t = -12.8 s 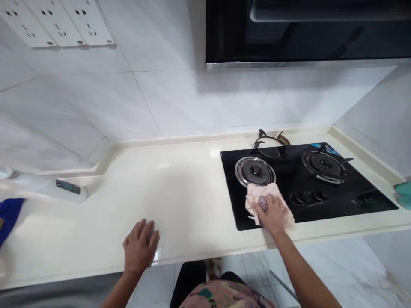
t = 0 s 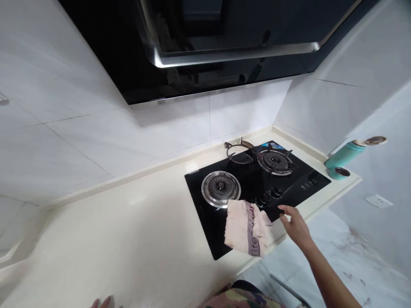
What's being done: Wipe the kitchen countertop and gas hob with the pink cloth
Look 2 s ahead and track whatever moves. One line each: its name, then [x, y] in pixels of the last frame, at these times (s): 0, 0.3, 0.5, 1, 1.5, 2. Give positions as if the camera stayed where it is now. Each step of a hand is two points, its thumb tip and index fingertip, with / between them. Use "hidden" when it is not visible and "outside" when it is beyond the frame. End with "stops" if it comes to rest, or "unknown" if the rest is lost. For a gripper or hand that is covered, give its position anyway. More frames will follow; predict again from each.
pink cloth: [247, 228] [246, 227] [233, 232] [192, 280] [189, 247] [143, 287]
right hand: [277, 211]/[275, 207] [243, 225]/[244, 211] [221, 240]/[227, 222] [188, 289]/[190, 273] [184, 252]/[185, 234] outside/[130, 276]

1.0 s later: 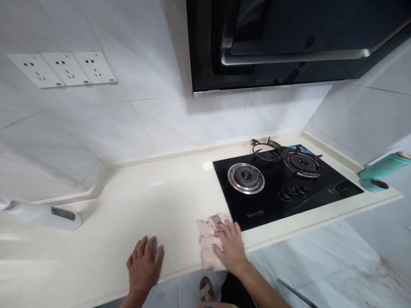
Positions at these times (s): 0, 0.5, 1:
pink cloth: [216, 240] [214, 217] [177, 236]
right hand: [213, 245]/[214, 236] [209, 220]/[211, 207] [166, 249]/[167, 226]

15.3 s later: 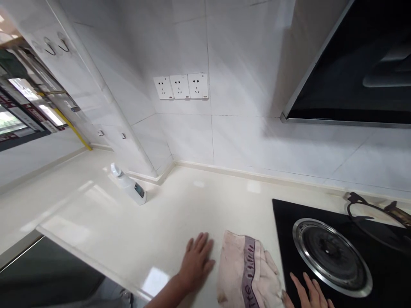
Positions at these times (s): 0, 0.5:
pink cloth: [248, 273] [244, 264]
left hand: [211, 261]/[213, 242] [193, 254]/[196, 237]

